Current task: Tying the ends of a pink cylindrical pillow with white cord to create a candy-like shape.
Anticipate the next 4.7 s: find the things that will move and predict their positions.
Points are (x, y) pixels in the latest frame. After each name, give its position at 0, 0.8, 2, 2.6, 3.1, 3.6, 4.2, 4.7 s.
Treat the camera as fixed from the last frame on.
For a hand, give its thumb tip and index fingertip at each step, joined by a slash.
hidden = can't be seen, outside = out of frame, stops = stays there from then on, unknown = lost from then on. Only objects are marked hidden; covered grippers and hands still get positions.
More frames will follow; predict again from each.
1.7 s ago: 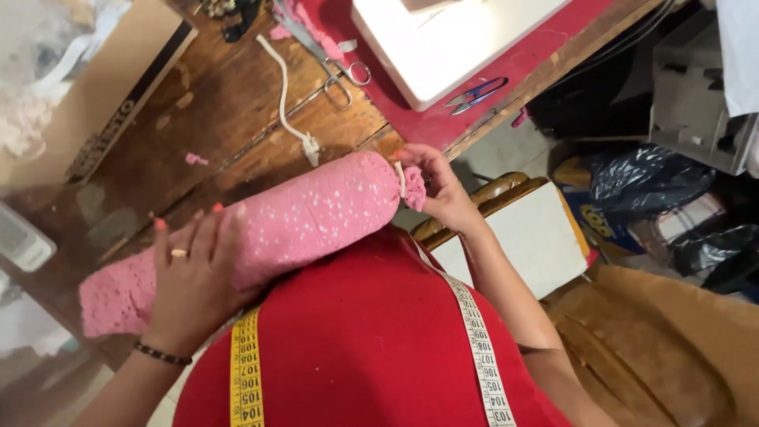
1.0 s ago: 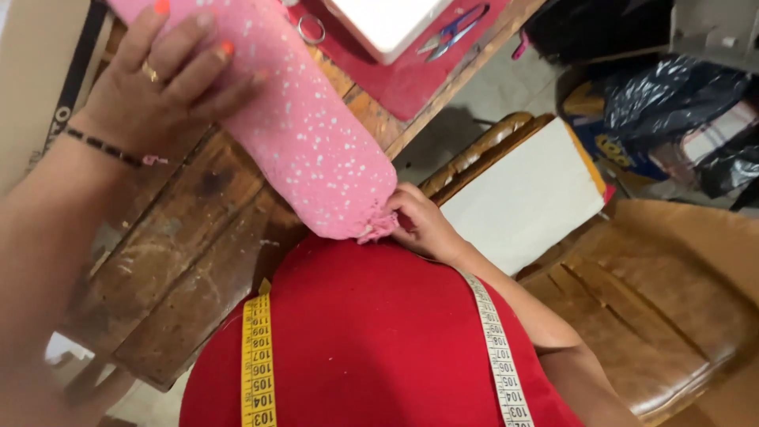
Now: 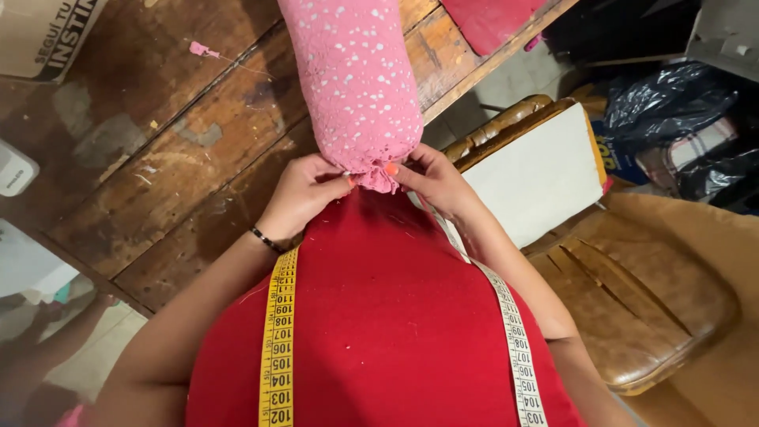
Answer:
pink cylindrical pillow: (352, 65) (331, 76) (327, 78) (322, 81) (328, 60) outside (317, 3) (321, 23)
left hand: (357, 178)/(351, 171) (356, 180)/(359, 185) (350, 179)/(338, 200) (332, 181)/(338, 194) (354, 181)/(356, 181) (342, 177)/(335, 176) (346, 180)/(354, 172) (340, 180)/(338, 163)
right hand: (379, 166)/(382, 159) (366, 165)/(370, 166) (388, 159)/(403, 173) (378, 168)/(378, 166) (353, 175)/(376, 161) (376, 154)/(396, 149) (380, 157)/(394, 151) (383, 166)/(382, 151)

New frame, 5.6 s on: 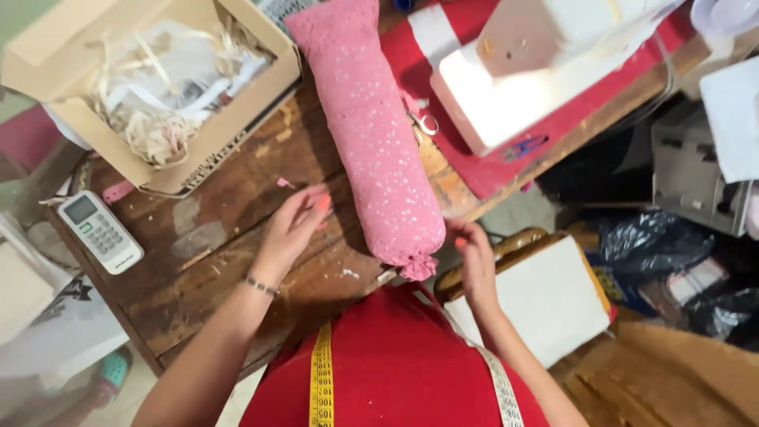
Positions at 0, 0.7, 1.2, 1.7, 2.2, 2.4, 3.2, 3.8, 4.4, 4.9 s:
pink cylindrical pillow: (370, 136) (218, 153) (253, 204) (283, 203) (324, 245) (317, 241) (333, 228) (340, 212) (335, 226) (350, 205)
white cord piece: hidden (491, 237) (464, 213) hidden hidden hidden hidden hidden (436, 174) hidden
left hand: (327, 203)/(321, 188) (397, 136)/(390, 99) (335, 130)/(357, 111) (341, 213)/(371, 197) (373, 299)/(383, 294) (361, 286)/(327, 223) (326, 293)/(304, 220) (297, 303)/(257, 250) (263, 334)/(212, 270) (329, 285)/(304, 208)
right hand: (459, 239)/(448, 224) (391, 268)/(382, 248) (385, 287)/(362, 271) (383, 197)/(372, 162) (314, 189)/(321, 189) (334, 277)/(309, 209) (434, 209)/(385, 163) (356, 252)/(335, 197) (442, 206)/(439, 194) (432, 149)/(441, 156)

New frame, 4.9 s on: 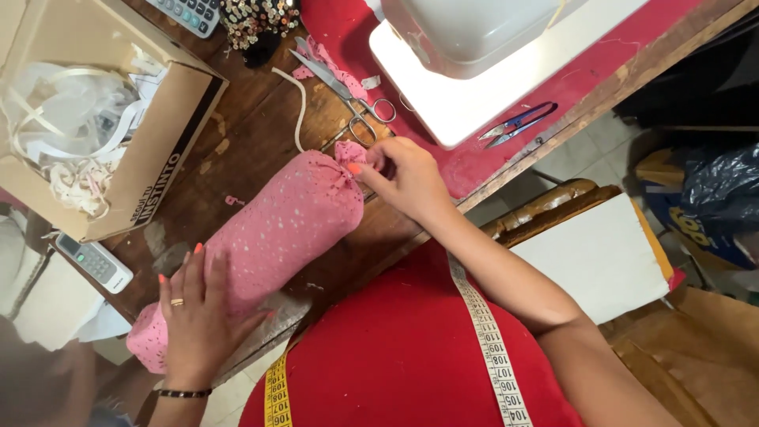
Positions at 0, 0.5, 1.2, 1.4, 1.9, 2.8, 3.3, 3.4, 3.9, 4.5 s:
pink cylindrical pillow: (263, 247) (258, 256) (255, 227) (258, 205) (275, 207) (284, 247) (307, 243) (308, 237) (298, 245) (298, 200)
left hand: (269, 316)/(220, 250) (272, 309)/(223, 262) (266, 293)/(205, 261) (290, 272)/(214, 243) (247, 326)/(226, 257) (295, 342)/(305, 302) (328, 334)/(328, 300) (327, 330)/(326, 298) (316, 324)/(321, 303) (305, 315)/(297, 331)
right hand: (353, 167)/(372, 170) (366, 199)/(363, 188) (345, 169)/(339, 128) (343, 191)/(349, 148) (319, 289)/(321, 266) (294, 341)/(302, 338) (289, 366)/(301, 366) (303, 371)/(309, 367) (304, 331)/(310, 324) (293, 368)/(299, 353)

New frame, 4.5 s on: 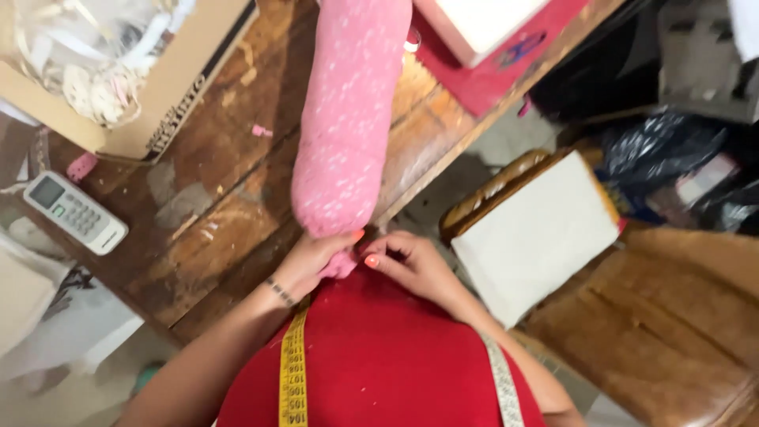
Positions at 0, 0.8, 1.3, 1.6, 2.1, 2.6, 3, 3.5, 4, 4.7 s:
pink cylindrical pillow: (350, 107) (306, 226) (274, 139) (245, 131) (274, 114) (311, 131) (307, 120) (346, 129) (331, 138) (345, 134)
white cord piece: (309, 61) (309, 61) hidden hidden hidden (407, 222) (481, 145) (316, 238) (323, 222) (313, 215)
left hand: (356, 234)/(348, 251) (276, 346)/(264, 350) (262, 297)/(251, 316) (226, 328)/(214, 338) (311, 257)/(295, 294) (325, 254)/(316, 281) (327, 252)/(315, 260) (353, 263)/(357, 255) (318, 215)/(357, 215) (328, 228)/(322, 239)
right hand: (366, 263)/(366, 255) (366, 141)/(353, 91) (356, 110)/(365, 75) (337, 28)/(331, 28) (334, 166)/(326, 151) (423, 226)/(418, 222) (490, 141)/(466, 136) (317, 244)/(314, 240) (338, 238)/(329, 234) (347, 229)/(344, 209)

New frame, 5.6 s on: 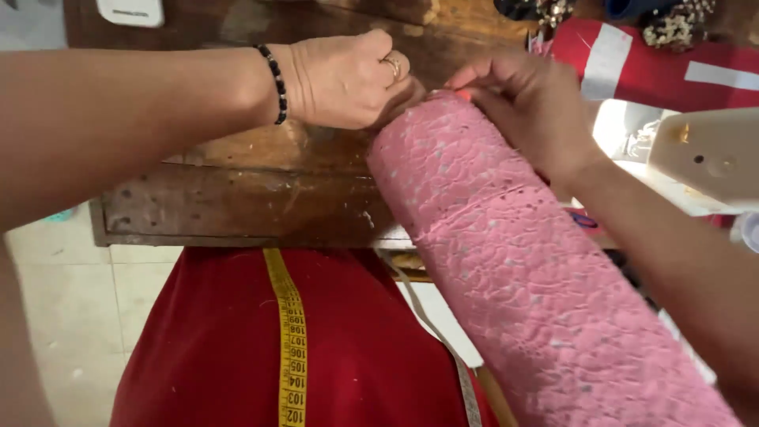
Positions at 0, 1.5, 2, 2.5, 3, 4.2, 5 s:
pink cylindrical pillow: (534, 273) (454, 230) (457, 229) (444, 245) (439, 243) (453, 229) (448, 229)
white cord piece: hidden (559, 268) (564, 259) (546, 302) (548, 287) (571, 250) (568, 258)
white cord piece: (439, 93) (302, 212) (306, 206) (314, 191) (325, 192) (328, 207) (331, 187)
left hand: (389, 93)/(377, 87) (320, 200)/(296, 170) (304, 202)/(306, 174) (297, 186)/(309, 164) (307, 209)/(299, 177) (318, 184)/(325, 177) (329, 153)/(327, 137)
right hand: (462, 90)/(456, 86) (309, 188)/(322, 181) (305, 234)/(321, 196) (305, 208)/(303, 200) (327, 191)/(328, 185) (330, 199)/(331, 194) (349, 170)/(354, 170)

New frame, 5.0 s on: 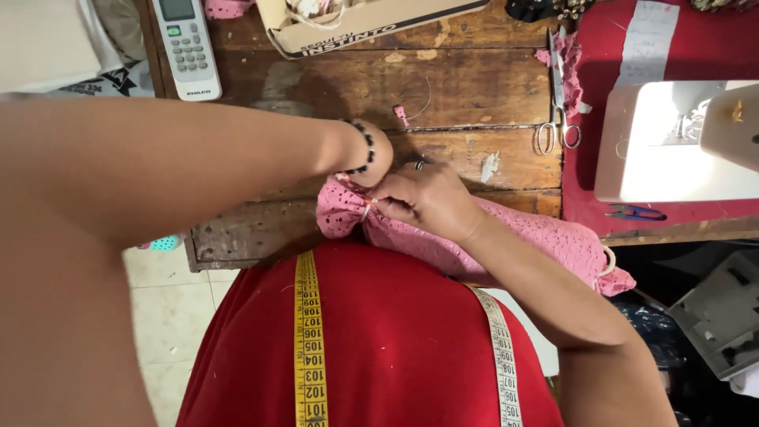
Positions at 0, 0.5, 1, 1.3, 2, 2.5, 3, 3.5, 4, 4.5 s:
pink cylindrical pillow: (480, 241) (505, 236) (496, 236) (470, 227) (465, 200) (469, 207) (471, 201) (477, 196) stops
white cord piece: (610, 263) (623, 270) (619, 275) hidden hidden hidden hidden hidden hidden hidden
white cord piece: (366, 211) (383, 195) (396, 167) (416, 168) (409, 146) (403, 124) (413, 133) (418, 137) (424, 135) (414, 132)
left hand: (364, 180)/(363, 164) (383, 179)/(380, 183) (393, 184)/(394, 178) (407, 177)/(406, 169) (397, 158)/(404, 150) (400, 138)/(401, 139) (407, 135)/(416, 129) (404, 136)/(412, 137) (400, 147)/(408, 136) (391, 149)/(396, 147)
right hand: (375, 199)/(380, 198) (396, 188)/(397, 187) (393, 168)/(393, 166) (391, 155)/(399, 143) (411, 112)/(423, 84) (416, 132)/(424, 136) (419, 129)/(427, 126) (428, 139)/(427, 128) (451, 125)/(452, 126) (427, 116)/(431, 114)

